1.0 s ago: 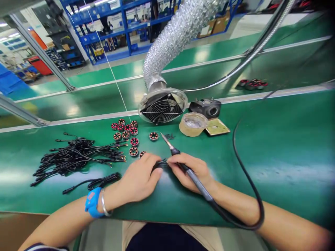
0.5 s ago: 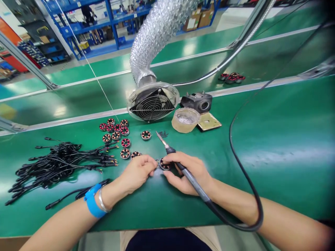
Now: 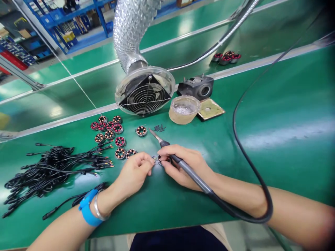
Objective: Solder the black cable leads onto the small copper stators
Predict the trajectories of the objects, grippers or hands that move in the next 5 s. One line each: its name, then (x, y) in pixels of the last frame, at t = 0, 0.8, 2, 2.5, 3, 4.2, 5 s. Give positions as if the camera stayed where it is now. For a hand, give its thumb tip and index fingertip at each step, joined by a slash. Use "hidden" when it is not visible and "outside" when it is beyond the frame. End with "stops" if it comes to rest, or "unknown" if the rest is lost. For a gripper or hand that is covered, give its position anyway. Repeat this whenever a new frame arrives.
soldering iron: (182, 164) (234, 173) (246, 139) (182, 165) (183, 165) (182, 169) (186, 177)
small copper stator: (163, 160) (165, 159) (165, 159) (161, 159) (161, 162) hidden (174, 191)
thin silver solder wire: (72, 77) (76, 85) (75, 82) (73, 77) (81, 83) (97, 82) (90, 79)
left hand: (153, 161)/(151, 166) (154, 159)/(150, 165) (155, 159)/(151, 166) (154, 164)/(151, 169) (156, 165)/(158, 172) (154, 168)/(159, 172) (127, 157)/(130, 154)
right hand: (166, 161)/(159, 156) (198, 167)/(191, 164) (210, 126)/(208, 115) (165, 159)/(156, 157) (163, 163)/(157, 159) (163, 164)/(153, 158) (168, 173)/(155, 163)

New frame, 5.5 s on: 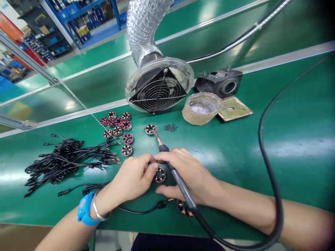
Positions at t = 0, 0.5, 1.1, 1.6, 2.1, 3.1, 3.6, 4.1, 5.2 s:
soldering iron: (177, 177) (185, 179) (187, 177) (186, 177) (187, 177) (188, 175) (188, 169) (188, 164) (204, 166)
small copper stator: (160, 175) (165, 169) (166, 167) (167, 166) (167, 164) (169, 170) (172, 165) (174, 161) (172, 159)
bundled black cable: hidden hidden hidden hidden hidden hidden (64, 173) (49, 175) (96, 180)
thin silver solder wire: (68, 87) (92, 72) (84, 74) (109, 66) (92, 73) (81, 76) (55, 92) (50, 90) (93, 47)
left hand: (155, 163)/(152, 172) (153, 165)/(159, 164) (160, 166)/(154, 172) (161, 170)/(159, 172) (160, 169)/(155, 174) (157, 161)/(158, 169) (68, 166)/(71, 163) (42, 178)/(37, 180) (164, 155)/(164, 169)
right hand: (160, 184)/(157, 162) (175, 173)/(163, 161) (173, 171)/(163, 160) (171, 169)/(164, 159) (173, 168)/(165, 157) (170, 174)/(161, 162) unknown

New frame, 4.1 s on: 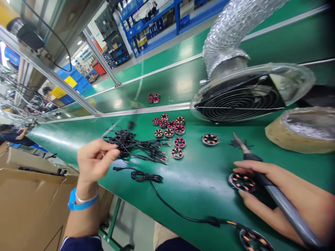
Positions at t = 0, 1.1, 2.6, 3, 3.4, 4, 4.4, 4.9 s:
soldering iron: (275, 193) (326, 204) (313, 209) hidden outside outside hidden hidden
small copper stator: (243, 182) (243, 178) (239, 177) (254, 178) stops
bundled black cable: (124, 148) (157, 164) (157, 163) stops
thin silver solder wire: (140, 87) (188, 51) (171, 71) (180, 74) (179, 77) (181, 80) stops
left hand: (120, 148)/(117, 148) (243, 167)/(232, 183) (241, 171)/(224, 179) (237, 162)/(226, 169) (233, 162)/(226, 170) stops
right hand: (242, 183)/(234, 163) (252, 180)/(262, 160) (254, 172)/(246, 166) (315, 178)/(296, 155) outside/(319, 183) (332, 201)/(305, 184) outside/(310, 189) (328, 193)/(313, 170)

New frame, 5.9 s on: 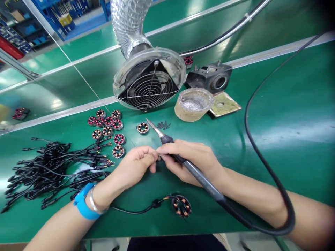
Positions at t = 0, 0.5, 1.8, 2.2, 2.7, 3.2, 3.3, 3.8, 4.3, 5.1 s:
soldering iron: (193, 169) (191, 163) (252, 173) (259, 175) (201, 170) (200, 178) (200, 181) (198, 173) (197, 168) (257, 182)
small copper stator: (164, 158) (166, 156) (171, 155) (171, 155) (167, 156) (167, 157) (167, 158) (166, 159) (168, 155) (171, 154)
thin silver solder wire: (80, 74) (75, 68) (79, 73) (78, 72) (75, 70) (71, 69) (72, 68) (70, 66) (66, 63) (72, 71)
right hand: (167, 155)/(159, 154) (169, 153)/(159, 146) (205, 165)/(194, 169) (211, 164)/(201, 167) (173, 152)/(165, 153) (171, 160)/(161, 159) (172, 159)/(160, 159) (172, 162)/(163, 158) (174, 156)/(165, 152) (211, 171)/(198, 173)

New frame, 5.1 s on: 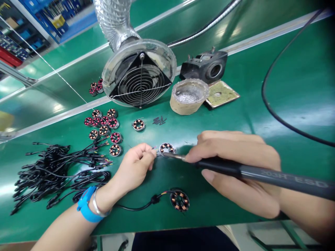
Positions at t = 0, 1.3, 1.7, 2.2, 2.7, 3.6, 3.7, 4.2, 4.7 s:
soldering iron: (249, 173) (247, 181) (246, 182) (253, 177) (232, 141) (190, 165) (190, 166) (187, 164) (181, 161)
small copper stator: (167, 150) (167, 150) (167, 150) (167, 150) (167, 150) (162, 153) (162, 154) (161, 154) hidden
thin silver solder wire: (58, 74) (57, 73) (58, 74) (57, 73) (57, 72) (58, 68) (64, 70) (74, 74) (73, 74)
left hand: (156, 149)/(151, 162) (156, 150)/(151, 162) (155, 150)/(151, 162) (156, 150)/(151, 162) (156, 150)/(151, 163) (155, 158)/(155, 164) (156, 156)/(157, 164) (157, 157)/(160, 164) (156, 157)/(160, 162)
right hand: (204, 164)/(189, 168) (203, 167)/(190, 172) (205, 171)/(190, 173) (208, 167)/(193, 169) (199, 117)/(195, 104) (168, 155)/(163, 154) (168, 155)/(162, 154) (169, 155)/(160, 153) (164, 156)/(154, 154)

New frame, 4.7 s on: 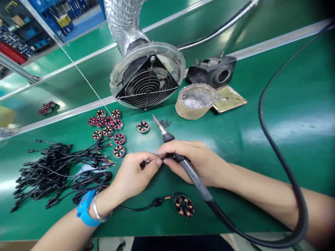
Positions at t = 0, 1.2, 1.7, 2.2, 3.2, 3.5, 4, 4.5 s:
soldering iron: (187, 166) (196, 198) (189, 195) (131, 179) (92, 69) (71, 77) (183, 159) (184, 164)
small copper stator: (184, 206) (184, 206) (183, 195) (125, 171) hidden hidden hidden hidden
small copper stator: hidden (173, 170) (180, 179) (132, 156) (96, 80) (83, 78) stops
bundled black cable: (84, 194) (84, 194) (93, 206) (37, 201) (60, 94) (41, 95) stops
bundled black cable: (92, 178) (93, 191) (96, 196) (36, 192) (57, 88) (46, 87) stops
thin silver solder wire: (81, 74) (76, 88) (55, 81) (24, 56) (2, 105) (18, 111) (80, 91) (82, 94)
left hand: (161, 160)/(164, 165) (87, 183)/(101, 171) (89, 209)/(86, 196) (24, 210)/(24, 206) outside/(17, 158) (27, 149)/(43, 150) (92, 132)/(101, 112) (94, 121)/(96, 115)
right hand: (169, 159)/(160, 157) (170, 197)/(163, 169) (175, 199)/(171, 179) (109, 164)/(102, 153) (85, 74)/(87, 66) (72, 80)/(69, 70) (169, 153)/(161, 156) (174, 155)/(165, 159)

